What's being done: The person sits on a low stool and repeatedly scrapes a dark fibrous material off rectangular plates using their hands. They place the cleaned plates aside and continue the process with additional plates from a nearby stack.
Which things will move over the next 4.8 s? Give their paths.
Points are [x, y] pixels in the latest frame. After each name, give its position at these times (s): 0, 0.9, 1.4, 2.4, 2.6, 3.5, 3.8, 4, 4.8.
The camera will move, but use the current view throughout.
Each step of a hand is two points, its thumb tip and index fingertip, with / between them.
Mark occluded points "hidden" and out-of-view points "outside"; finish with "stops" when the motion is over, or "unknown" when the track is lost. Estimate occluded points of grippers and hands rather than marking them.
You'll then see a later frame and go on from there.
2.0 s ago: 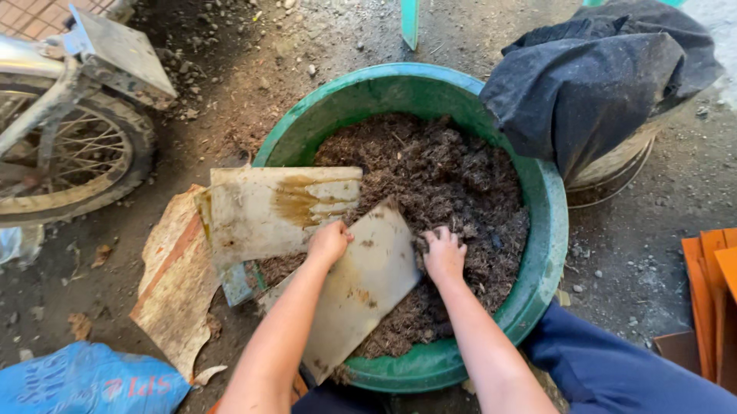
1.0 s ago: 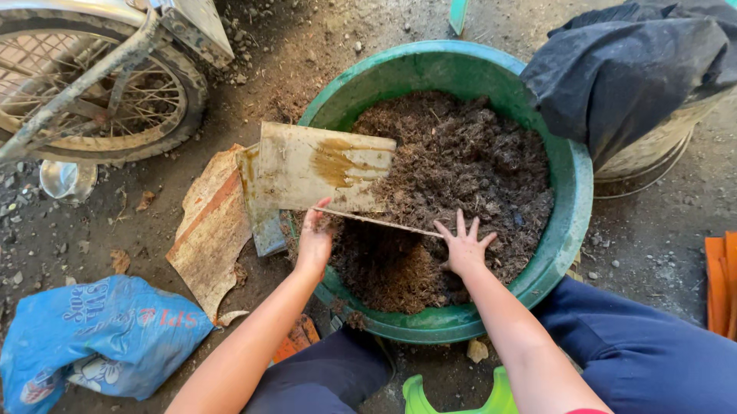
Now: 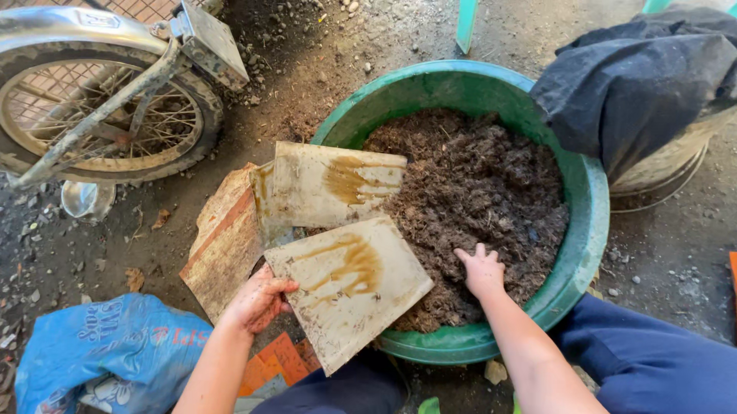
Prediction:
stained off-white rectangular plate: [349, 287] [370, 285] [382, 283] [374, 286] [382, 286] [373, 285] [386, 274] stops
left hand: [296, 281]/[301, 259] [311, 287]/[310, 288] [300, 304]/[313, 291] [304, 303]/[311, 288] [307, 303]/[311, 290] [307, 293]/[314, 271] [310, 288]/[318, 270] [310, 289]/[321, 270] [311, 295]/[323, 274]
right hand: [473, 273]/[455, 248] [406, 248]/[401, 233] [317, 290]/[319, 268] [425, 263]/[415, 245] [463, 255]/[447, 243] [374, 261]/[376, 241] [337, 269]/[333, 251] [359, 295]/[348, 281] [343, 291]/[338, 280]

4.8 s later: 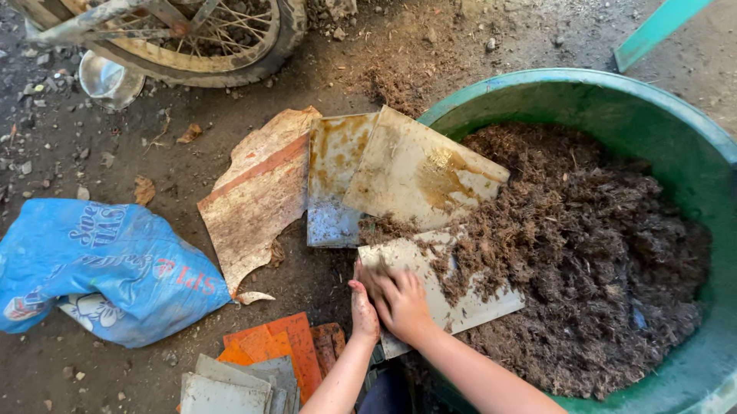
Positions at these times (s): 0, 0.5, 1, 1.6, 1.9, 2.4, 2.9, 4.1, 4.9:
stained off-white rectangular plate: [438, 287] [438, 290] [431, 289] [423, 287] [430, 287] [431, 289] [430, 284] [390, 295] [422, 271]
left hand: [348, 281]/[360, 257] [349, 279]/[356, 254] [344, 285]/[353, 255] [350, 290]/[352, 259] [340, 290]/[351, 258] [342, 292]/[354, 260] [338, 293]/[349, 259] [321, 277]/[312, 264] [375, 244]/[359, 237]
right hand: [384, 290]/[382, 276] [375, 265]/[372, 242] [417, 252]/[410, 248] [472, 284]/[465, 267] [419, 281]/[427, 258] [430, 311]/[416, 300] [373, 318]/[369, 291] [474, 275]/[476, 248] [454, 350]/[472, 331]

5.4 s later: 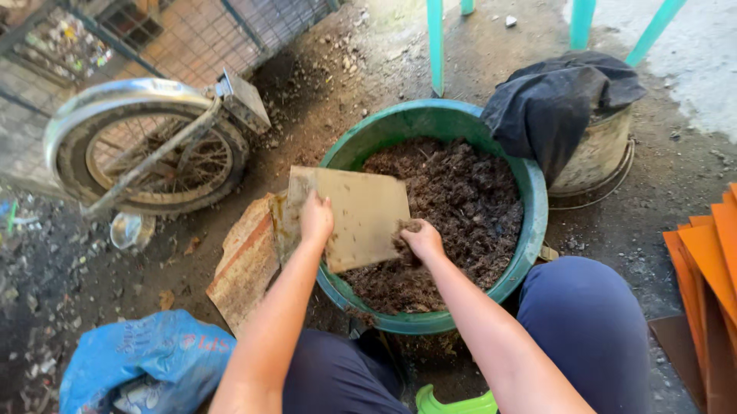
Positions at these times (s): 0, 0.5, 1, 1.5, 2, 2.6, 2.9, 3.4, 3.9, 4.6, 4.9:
stained off-white rectangular plate: [363, 216] [391, 283] [394, 290] [393, 282] [382, 234] [402, 231] [391, 229] [371, 214] [350, 228] [334, 233] [352, 229]
left hand: [331, 193]/[322, 188] [342, 266]/[333, 268] [341, 281]/[330, 280] [353, 269]/[343, 271] [359, 208]/[352, 204] [393, 222]/[390, 207] [359, 221]/[366, 211] [318, 215]/[328, 210] [299, 234]/[302, 222] [296, 232]/[298, 225] [302, 231]/[302, 224]
right hand: [396, 230]/[406, 219] [389, 256]/[397, 242] [378, 271]/[376, 256] [439, 261]/[448, 258] [385, 211]/[387, 202] [416, 206]/[406, 194] [397, 199]/[393, 194] [377, 186]/[378, 180] [356, 200]/[354, 194] [346, 205]/[345, 193] [354, 198]/[352, 188]

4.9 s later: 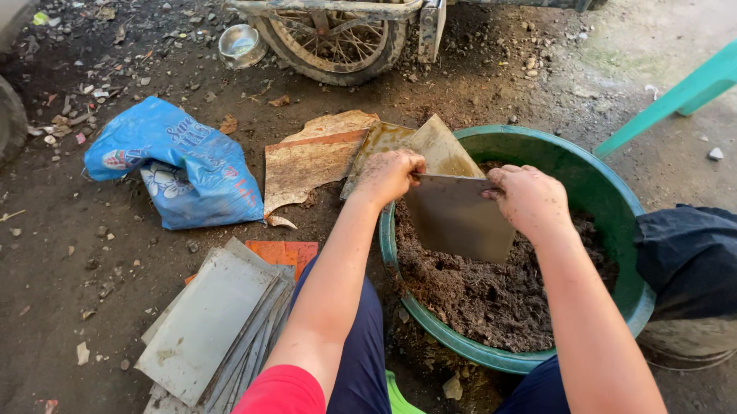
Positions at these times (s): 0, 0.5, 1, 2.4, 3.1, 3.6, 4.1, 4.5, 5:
stained off-white rectangular plate: [458, 216] [453, 159] [161, 272] hidden hidden hidden hidden hidden hidden
stained off-white rectangular plate: [438, 149] [438, 149] [438, 149] [452, 180] [423, 249] [413, 265] [410, 265] [408, 261] [414, 254]
left hand: [414, 181]/[420, 175] [403, 162]/[407, 157] [106, 330]/[102, 326] [409, 169]/[395, 162] [373, 245]/[356, 236] [360, 271]/[348, 265] [355, 273]/[345, 267] [350, 270]/[338, 265] [356, 265]/[347, 263]
right hand: [487, 193]/[490, 184] [558, 162]/[575, 147] unknown

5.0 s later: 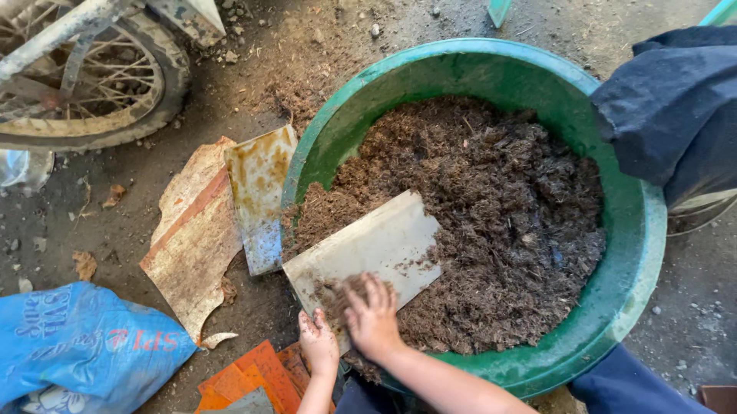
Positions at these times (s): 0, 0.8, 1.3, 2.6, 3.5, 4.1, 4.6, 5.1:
stained off-white rectangular plate: [363, 265] [370, 275] [375, 270] [367, 258] [371, 263] [365, 252] [370, 261] [386, 224]
left hand: [318, 309]/[310, 307] [318, 324]/[312, 321] [329, 314]/[316, 308] [333, 283]/[323, 266] [349, 294]/[328, 273] [320, 307]/[311, 276] [324, 291]/[308, 281] [302, 287]/[311, 267]
right hand: [351, 303]/[349, 279] [440, 188]/[412, 169] [456, 209]/[452, 168] [333, 219]/[327, 191] [430, 208]/[424, 185] [331, 304]/[321, 284] [449, 231]/[442, 211] [483, 214]/[491, 202]

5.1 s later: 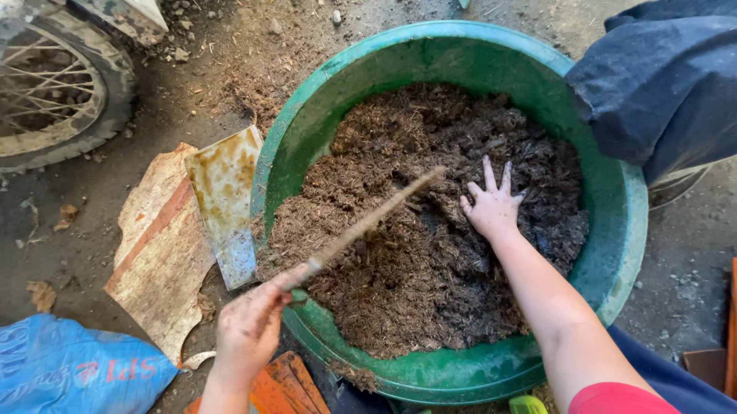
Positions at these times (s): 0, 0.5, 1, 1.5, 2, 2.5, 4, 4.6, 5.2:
stained off-white rectangular plate: [363, 227] [315, 284] [218, 337] [286, 290] [362, 264] [356, 275] [353, 279] [356, 267] [363, 267]
left hand: [280, 299]/[288, 277] [237, 321]/[244, 296] outside/[136, 384] [243, 335]/[229, 321] [301, 289]/[291, 280] [305, 304]/[291, 294] [295, 321]/[278, 294] [302, 309]/[285, 281] [302, 323]/[287, 285]
right hand: [462, 201]/[468, 188] [376, 187]/[363, 167] [371, 236]/[374, 210] [444, 267]/[421, 244] [318, 291]/[320, 250] [400, 203]/[398, 181] [413, 203]/[406, 175] [349, 308]/[346, 277] [370, 324]/[354, 299]

